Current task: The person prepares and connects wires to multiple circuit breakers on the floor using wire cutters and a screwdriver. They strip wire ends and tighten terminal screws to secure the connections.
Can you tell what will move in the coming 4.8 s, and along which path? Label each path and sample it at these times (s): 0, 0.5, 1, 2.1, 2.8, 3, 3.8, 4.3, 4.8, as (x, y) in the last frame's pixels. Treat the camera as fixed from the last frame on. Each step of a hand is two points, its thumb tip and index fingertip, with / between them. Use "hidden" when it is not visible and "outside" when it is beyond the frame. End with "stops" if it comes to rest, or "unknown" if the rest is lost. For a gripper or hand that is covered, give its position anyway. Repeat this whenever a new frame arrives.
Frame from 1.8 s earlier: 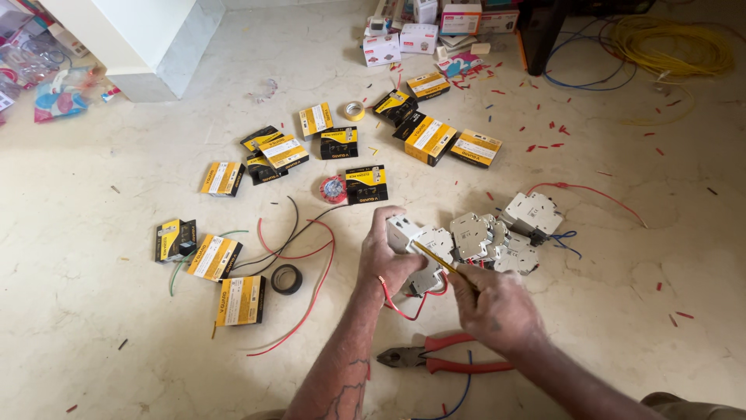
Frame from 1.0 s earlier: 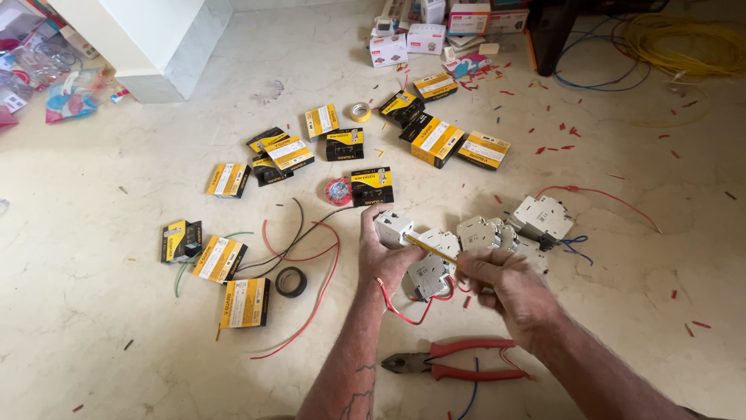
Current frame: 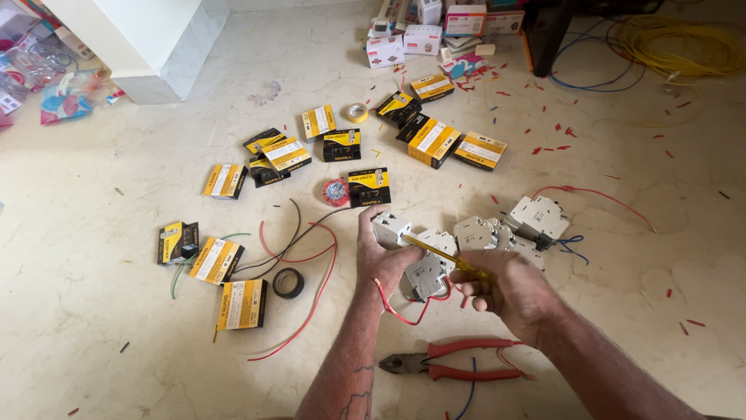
right hand: (469, 255)/(457, 261) (465, 261)/(458, 260) (464, 264)/(457, 262) (465, 262)/(459, 260) (463, 261)/(456, 267) (466, 258)/(456, 263) (467, 258)/(456, 261) (461, 265)/(455, 259) (458, 267)/(454, 261)

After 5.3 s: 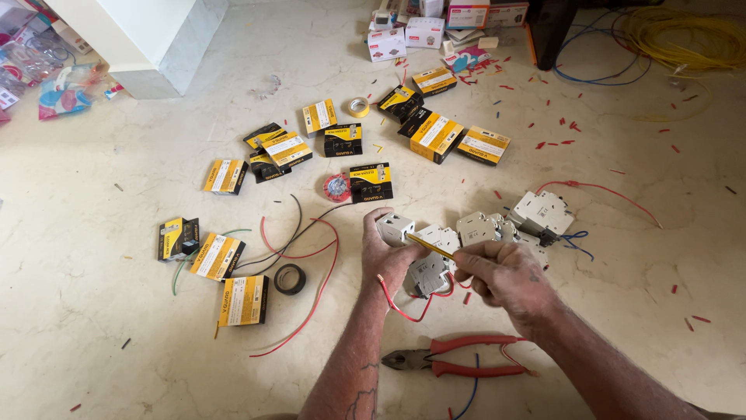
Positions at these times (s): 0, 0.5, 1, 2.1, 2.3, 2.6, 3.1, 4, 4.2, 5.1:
white double-pole circuit breaker: (395, 230) (397, 233) (394, 233) (380, 221) (386, 222) (388, 225) (392, 229) (400, 234) (402, 234) (387, 232)
yellow screwdriver: (448, 254) (451, 251) (449, 258) (487, 243) (456, 230) (454, 236) (448, 249) (444, 277) (439, 274) (439, 257)
left hand: (429, 245)/(393, 211) (427, 252)/(393, 216) (420, 253)/(389, 218) (352, 203)/(364, 201) (361, 202)/(372, 203) (359, 201)/(372, 197) (368, 196)/(383, 217) (381, 208)/(400, 220) (385, 209)/(401, 221) (363, 210)/(384, 219)
right hand: (458, 257)/(453, 258) (456, 258)/(465, 249) (452, 269)/(461, 256) (468, 244)/(471, 241) (472, 237)/(474, 234) (464, 244)/(469, 242) (450, 260)/(460, 254) (455, 273)/(443, 293) (450, 279)/(445, 300) (455, 264)/(448, 263)

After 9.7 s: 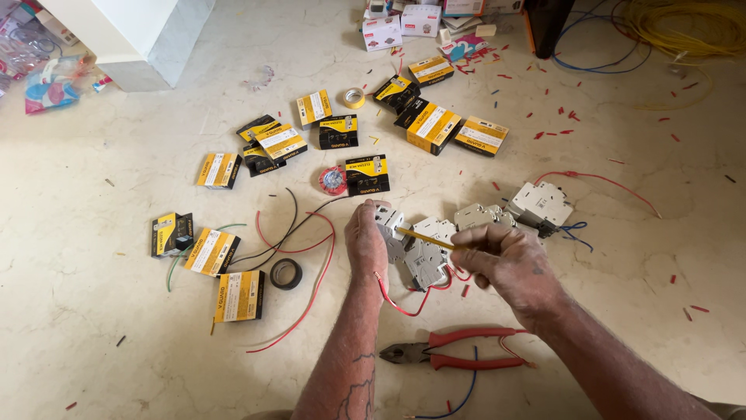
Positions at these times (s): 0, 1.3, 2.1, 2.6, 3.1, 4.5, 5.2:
right hand: (459, 253)/(453, 247) (459, 248)/(453, 250) (459, 251)/(455, 246) (461, 251)/(457, 247) (451, 259)/(454, 269) (453, 258)/(449, 257) (462, 254)/(454, 258)

